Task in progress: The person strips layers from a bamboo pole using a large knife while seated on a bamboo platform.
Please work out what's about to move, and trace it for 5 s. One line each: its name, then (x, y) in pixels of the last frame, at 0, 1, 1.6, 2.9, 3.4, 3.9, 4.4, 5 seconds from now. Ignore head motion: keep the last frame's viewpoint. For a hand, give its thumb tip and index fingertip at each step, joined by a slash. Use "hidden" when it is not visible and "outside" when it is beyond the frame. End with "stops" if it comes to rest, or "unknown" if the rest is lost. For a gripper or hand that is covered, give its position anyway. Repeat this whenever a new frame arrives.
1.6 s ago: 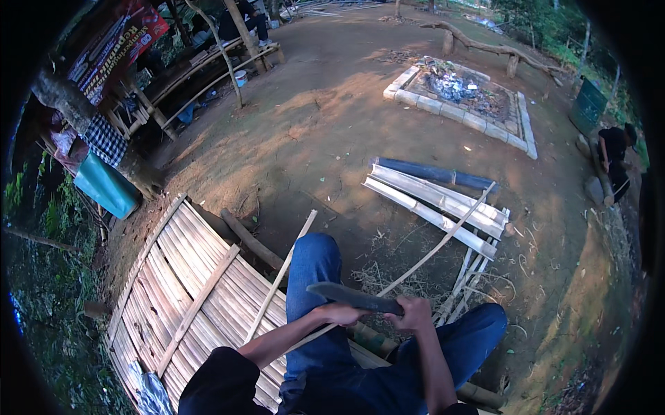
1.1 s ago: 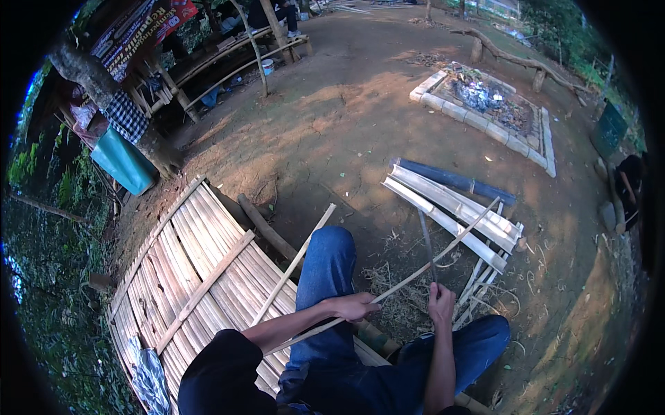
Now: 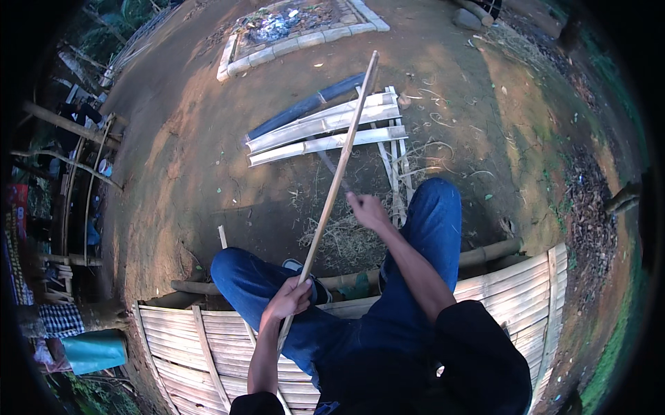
large dark-bladed knife: (336, 174) (285, 260) (292, 265) (288, 274) (298, 254) (300, 241) (299, 248) (336, 176)
left hand: (309, 278)/(305, 290) (318, 265)/(318, 272) (319, 267)/(316, 259) (318, 266)/(318, 270) (320, 266)/(320, 268) (318, 263)/(318, 261) (318, 266)/(318, 272) (319, 261)/(321, 272)
right hand: (347, 194)/(354, 209) (322, 268)/(337, 252) (328, 263)/(337, 249) (324, 272)/(338, 254) (331, 255)/(343, 240) (332, 249)/(344, 235) (331, 250)/(344, 239) (347, 208)/(356, 211)

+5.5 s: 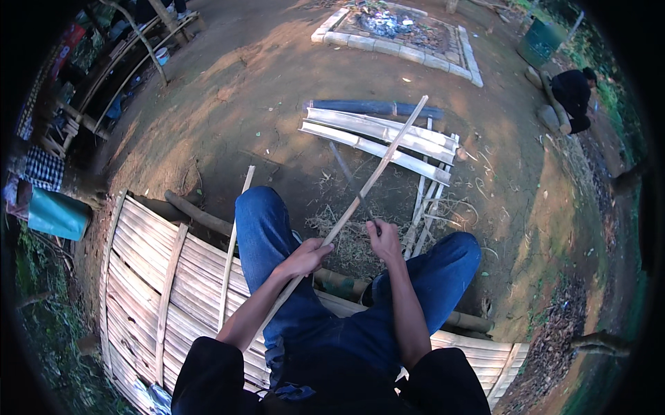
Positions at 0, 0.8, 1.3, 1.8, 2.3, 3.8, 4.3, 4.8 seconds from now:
large dark-bladed knife: (353, 187) (340, 196) (321, 208) (337, 202) (322, 220) (387, 187) (332, 205) (295, 239)
long thin bamboo strip: (346, 216) (341, 242) (350, 228) (347, 221) (341, 216) (348, 223) (352, 218) (338, 215)
left hand: (333, 244)/(327, 257) (336, 256)/(326, 267) (335, 257)/(332, 262) (331, 261)/(321, 268) (331, 267)/(319, 261) (335, 255)/(330, 258) (336, 253)/(331, 256) (320, 254)/(321, 255)
right hand: (363, 225)/(370, 228) (359, 225)/(371, 229) (343, 242)/(353, 239) (353, 230)/(364, 233) (345, 247)/(356, 243) (382, 211)/(380, 225) (348, 237)/(358, 239) (330, 256)/(351, 247)

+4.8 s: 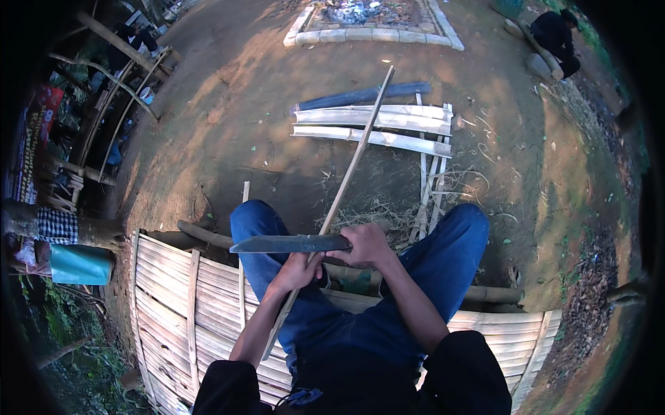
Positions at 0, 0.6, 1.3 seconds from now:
large dark-bladed knife: (292, 244) (369, 151) (447, 184)
long thin bamboo strip: (331, 213) (331, 204) (379, 226)
left hand: (320, 254)/(322, 254) (325, 259)/(313, 265) (326, 302)/(315, 289)
right hand: (329, 255)/(350, 242) (369, 201)/(362, 208) (422, 185)/(410, 188)

